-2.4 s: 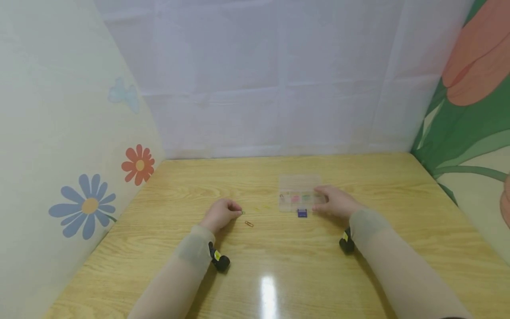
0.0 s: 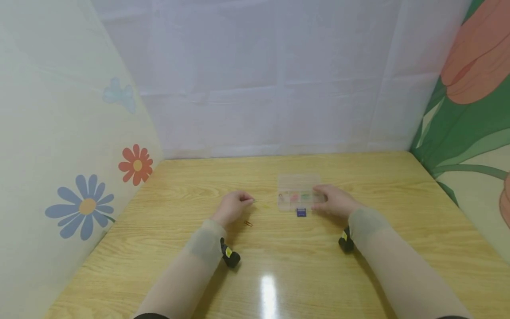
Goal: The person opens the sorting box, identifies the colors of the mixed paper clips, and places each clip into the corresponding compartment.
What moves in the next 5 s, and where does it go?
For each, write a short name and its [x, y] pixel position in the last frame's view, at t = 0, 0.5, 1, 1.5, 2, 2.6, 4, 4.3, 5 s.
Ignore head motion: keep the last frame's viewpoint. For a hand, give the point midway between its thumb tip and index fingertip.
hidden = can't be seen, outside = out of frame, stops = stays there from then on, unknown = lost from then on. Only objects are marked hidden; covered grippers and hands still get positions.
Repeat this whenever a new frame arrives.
yellow paper clip: [256, 201] [264, 197] [273, 195] [281, 194] [290, 193] [299, 193] [306, 192] hidden hidden
left hand: [245, 201] [253, 197] [262, 195] [269, 194] [280, 195] [287, 194] [295, 192] stops

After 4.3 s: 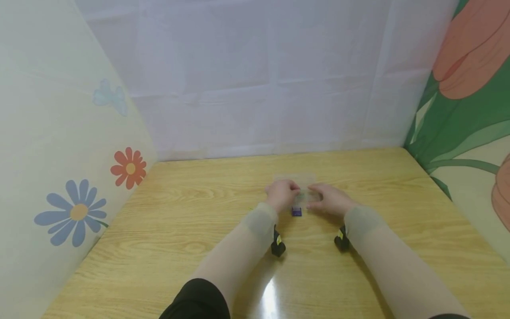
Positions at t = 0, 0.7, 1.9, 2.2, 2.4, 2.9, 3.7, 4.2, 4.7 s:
left hand: [292, 191] [288, 192] [265, 193] [258, 194] [254, 196] [244, 201] [243, 209] stops

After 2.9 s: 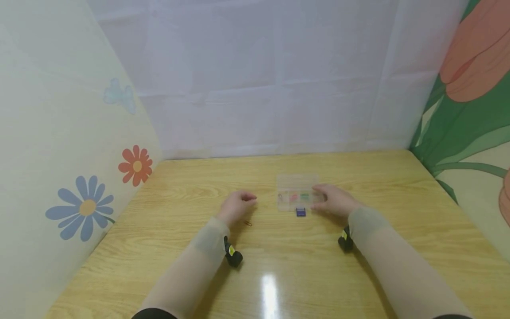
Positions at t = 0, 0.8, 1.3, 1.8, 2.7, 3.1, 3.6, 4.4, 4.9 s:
yellow paper clip: [256, 211] [256, 211] [256, 211] [257, 209] [265, 198] [279, 196] [298, 196] [306, 196] [308, 198]
left hand: [248, 200] [247, 208] [247, 209] [247, 209] [254, 198] [268, 196] [286, 197] [295, 197] [296, 200]

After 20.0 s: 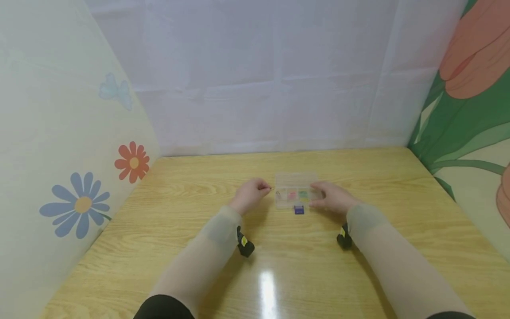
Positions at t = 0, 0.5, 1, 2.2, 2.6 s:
red paper clip: [270, 188] [277, 185] [283, 188] [283, 191] hidden
left hand: [262, 190] [268, 187] [273, 189] stops

